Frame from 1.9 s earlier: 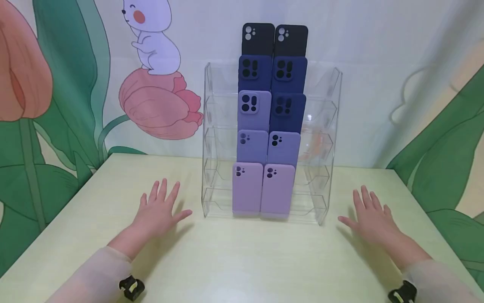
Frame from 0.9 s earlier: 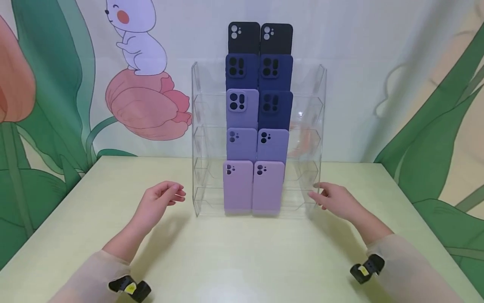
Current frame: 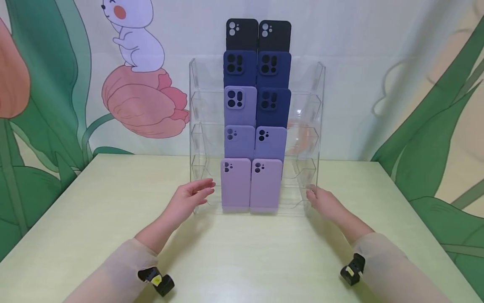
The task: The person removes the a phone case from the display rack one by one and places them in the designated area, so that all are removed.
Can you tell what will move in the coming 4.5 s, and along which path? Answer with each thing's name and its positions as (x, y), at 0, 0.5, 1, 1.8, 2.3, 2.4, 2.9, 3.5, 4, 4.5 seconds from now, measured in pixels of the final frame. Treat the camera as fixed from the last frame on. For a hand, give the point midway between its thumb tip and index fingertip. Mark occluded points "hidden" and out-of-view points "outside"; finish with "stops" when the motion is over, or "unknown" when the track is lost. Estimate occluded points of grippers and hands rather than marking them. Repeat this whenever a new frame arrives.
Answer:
pink-lilac phone case: (236, 184) (236, 184) (236, 189) (231, 180) (225, 183) (224, 184) (211, 190) (194, 198) (176, 208) (154, 213)
left hand: (216, 182) (222, 180) (226, 185) (222, 179) (216, 179) (215, 179) (204, 183) (188, 190) (172, 196) (150, 201)

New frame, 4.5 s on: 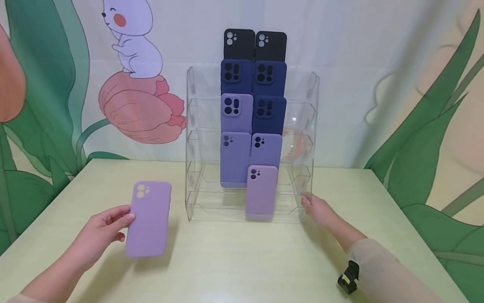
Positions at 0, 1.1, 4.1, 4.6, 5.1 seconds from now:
pink-lilac phone case: (148, 219) (111, 232) hidden hidden (54, 259)
left hand: (145, 206) (112, 218) unknown

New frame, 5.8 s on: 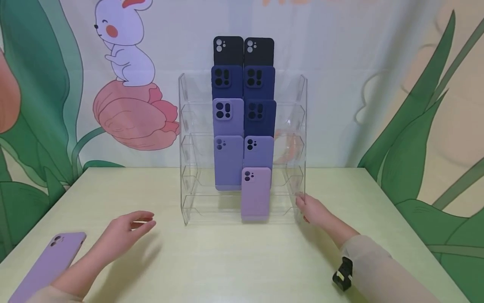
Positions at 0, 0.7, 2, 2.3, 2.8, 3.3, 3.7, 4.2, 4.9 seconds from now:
pink-lilac phone case: (256, 194) (256, 194) (260, 200) (258, 194) (255, 192) (251, 195) (246, 197) (240, 202) (232, 206)
left hand: (164, 213) (217, 203) (249, 201) (248, 198) (246, 195) (242, 197) (237, 199) (232, 204) (223, 207)

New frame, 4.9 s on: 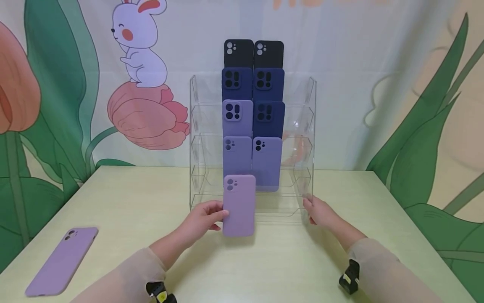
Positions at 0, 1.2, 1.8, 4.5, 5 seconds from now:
pink-lilac phone case: (239, 205) (197, 218) (178, 229) hidden (94, 257)
left hand: (231, 206) (194, 218) (174, 224) unknown

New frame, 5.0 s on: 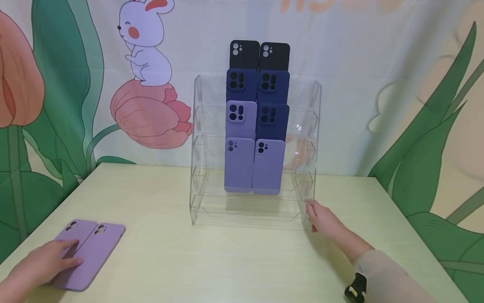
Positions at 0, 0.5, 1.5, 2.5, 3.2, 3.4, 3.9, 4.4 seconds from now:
left hand: (93, 244) (105, 235) (178, 192) (214, 169) (223, 163) (225, 162) (229, 166) (225, 162)

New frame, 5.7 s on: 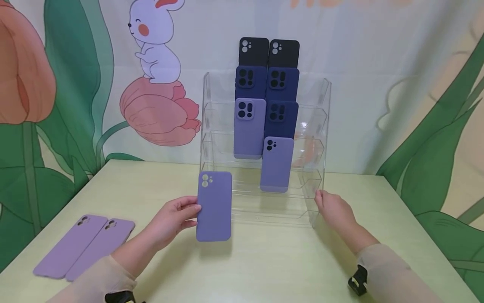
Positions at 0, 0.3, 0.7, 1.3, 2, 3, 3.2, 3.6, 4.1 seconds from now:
blue-violet phone case: (214, 206) (211, 212) (196, 220) (185, 239) (175, 250) (168, 254) (166, 254) (156, 251) (140, 250)
left hand: (206, 200) (203, 204) (191, 210) (182, 225) (174, 232) (181, 250) (186, 263) (176, 262) (161, 258)

